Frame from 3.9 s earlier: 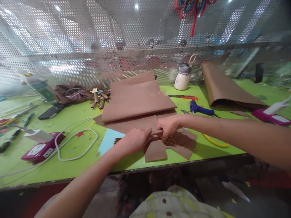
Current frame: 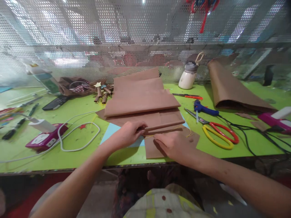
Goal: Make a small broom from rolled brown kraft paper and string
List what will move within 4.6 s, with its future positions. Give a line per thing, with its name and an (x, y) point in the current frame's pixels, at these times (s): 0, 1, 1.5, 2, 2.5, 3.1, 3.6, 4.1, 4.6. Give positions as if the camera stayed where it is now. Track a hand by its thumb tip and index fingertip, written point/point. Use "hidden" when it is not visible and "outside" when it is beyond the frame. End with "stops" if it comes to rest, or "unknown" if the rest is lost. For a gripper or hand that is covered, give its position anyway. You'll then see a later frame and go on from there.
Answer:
pleated brown paper broom bundle with yellow string: (148, 130) (152, 129) (151, 130) (153, 134) (152, 134) (149, 139) (148, 139) (149, 140) (155, 141)
narrow brown kraft paper strip: (154, 148) (154, 148) (154, 148) (158, 145) (158, 146) (158, 144) (156, 140) (154, 135) (154, 127)
left hand: (145, 131)/(147, 130) (149, 131)/(151, 132) (148, 131)/(150, 132) (148, 134)/(150, 134) (148, 136)/(150, 136) (147, 140)/(147, 142) (147, 141)/(147, 142) (147, 142)/(146, 144) (158, 142)/(157, 141)
right hand: (158, 142)/(157, 142) (157, 142)/(154, 142) (175, 144)/(174, 146) (173, 153)/(172, 154) (172, 152)/(167, 156) (169, 150)/(167, 153) (164, 135)/(164, 139) (161, 133)/(163, 136) (159, 134)/(160, 136)

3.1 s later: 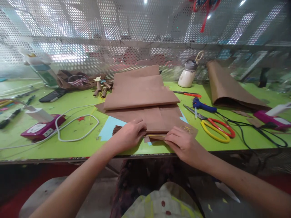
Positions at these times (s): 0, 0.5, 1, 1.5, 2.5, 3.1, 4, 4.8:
pleated brown paper broom bundle with yellow string: (148, 131) (147, 131) (148, 133) (154, 133) (157, 135) (157, 136) (154, 135) (150, 128)
narrow brown kraft paper strip: (157, 134) (155, 131) (153, 127) (153, 119) (154, 121) (155, 121) (155, 120) (151, 119)
left hand: (146, 132)/(146, 134) (146, 133)/(146, 134) (146, 134)/(145, 136) (157, 133)/(156, 134) (156, 136)/(156, 137) (157, 138)/(158, 136) (158, 133)/(155, 134) (149, 130)/(148, 133)
right hand: (167, 141)/(165, 145) (163, 127)/(163, 131) (160, 126)/(162, 129) (158, 127)/(158, 129) (163, 136)/(163, 135) (163, 137)/(163, 136) (163, 131)/(162, 131) (160, 131)/(154, 123)

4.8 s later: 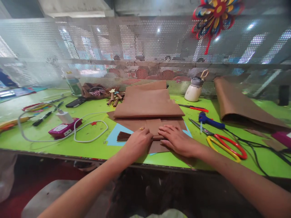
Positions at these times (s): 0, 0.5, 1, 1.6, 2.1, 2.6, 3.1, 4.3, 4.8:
pleated brown paper broom bundle with yellow string: (154, 138) (153, 136) (153, 133) (159, 127) (159, 121) (157, 120) (156, 122) (153, 104) (152, 113)
narrow brown kraft paper strip: (154, 128) (155, 128) (156, 128) (164, 127) (162, 122) (161, 120) (159, 123) (156, 114) (154, 117)
left hand: (152, 140)/(151, 142) (153, 138)/(150, 138) (149, 134)/(149, 135) (155, 128)/(154, 129) (160, 125)/(155, 123) (158, 125)/(153, 123) (155, 127)/(151, 126) (161, 109)/(164, 114) (159, 113)/(161, 118)
right hand: (162, 142)/(158, 134) (167, 140)/(162, 137) (166, 136)/(163, 131) (165, 125)/(170, 133) (166, 122)/(163, 123) (163, 123)/(162, 121) (161, 123)/(163, 130) (164, 118)/(164, 125) (160, 121)/(159, 129)

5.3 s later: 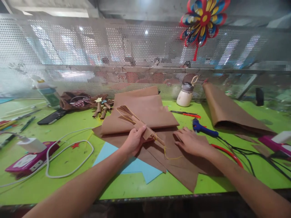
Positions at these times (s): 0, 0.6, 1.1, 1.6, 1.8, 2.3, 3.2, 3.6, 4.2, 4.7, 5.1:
pleated brown paper broom bundle with yellow string: (144, 128) (141, 132) (145, 142) (148, 152) (142, 150) (148, 127) (139, 120) (143, 123) (138, 121) stops
narrow brown kraft paper strip: (147, 133) (141, 136) (143, 143) (146, 156) (139, 152) (147, 129) (142, 126) (145, 128) (141, 126) stops
large folded kraft paper sheet: (140, 111) (140, 111) (133, 114) (142, 128) (149, 132) (152, 147) (138, 151) stops
smaller flat kraft paper sheet: (186, 154) (168, 155) (168, 157) hidden hidden hidden hidden hidden hidden hidden hidden
left hand: (148, 127)/(150, 130) (144, 129)/(150, 134) (152, 145)/(153, 147) (156, 162)/(158, 163) (150, 159)/(153, 162) (152, 125)/(152, 127) (150, 127)/(148, 130) (149, 125)/(151, 125) (144, 123)/(145, 124) (147, 125)/(147, 125) (146, 124)/(149, 122)
right hand: (177, 140)/(175, 137) (154, 134)/(153, 137) (152, 124)/(146, 121) (164, 148)/(158, 145) (164, 157)/(155, 151) (160, 183)/(153, 168) (149, 135)/(149, 134) (153, 133)/(152, 136) (147, 140)/(145, 136) (150, 137)/(149, 140) (152, 133)/(151, 138)

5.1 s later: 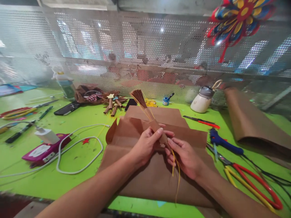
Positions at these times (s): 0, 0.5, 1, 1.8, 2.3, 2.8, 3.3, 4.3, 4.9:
pleated brown paper broom bundle with yellow string: (154, 125) (153, 124) (153, 121) (163, 123) (163, 121) (162, 121) (151, 123) (165, 127) (162, 126)
narrow brown kraft paper strip: (157, 130) (157, 131) (157, 128) (163, 135) (163, 133) (161, 132) (154, 131) (167, 136) (164, 133)
left hand: (163, 130)/(165, 127) (165, 130)/(161, 128) (167, 132)/(163, 130) (170, 138)/(169, 135) (169, 137)/(167, 139) (168, 134)/(168, 134) (157, 127)/(158, 127) (165, 131)/(171, 130) (166, 132)/(167, 132)
right hand: (168, 141)/(166, 146) (162, 147)/(158, 140) (163, 146)/(156, 143) (171, 146)/(166, 127) (171, 144)/(163, 128) (169, 143)/(167, 124) (164, 143)/(164, 146) (169, 142)/(164, 145) (166, 145)/(161, 148)

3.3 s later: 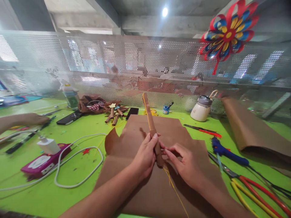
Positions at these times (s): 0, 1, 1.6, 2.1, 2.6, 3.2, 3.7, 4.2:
pleated brown paper broom bundle with yellow string: (153, 131) (166, 135) (164, 135) (163, 134) (164, 134) (163, 133) (164, 137) (164, 138)
narrow brown kraft paper strip: (156, 139) (169, 145) (166, 141) (166, 141) (167, 140) (166, 141) (166, 144) (166, 146)
blue hot glue gun: (226, 153) (226, 153) (226, 153) (226, 153) (226, 153) (223, 150) (221, 148) hidden
left hand: (158, 135)/(160, 136) (166, 140)/(172, 139) (168, 140)/(169, 140) (169, 141)/(168, 140) (170, 142)/(169, 143) (167, 142)/(167, 141) (168, 144)/(168, 144) (168, 145)/(167, 147)
right hand: (167, 152)/(166, 156) (171, 150)/(167, 154) (169, 154)/(163, 158) (166, 153)/(163, 159) (167, 152)/(165, 159) (210, 140)/(205, 140) (229, 155)/(224, 152) unknown

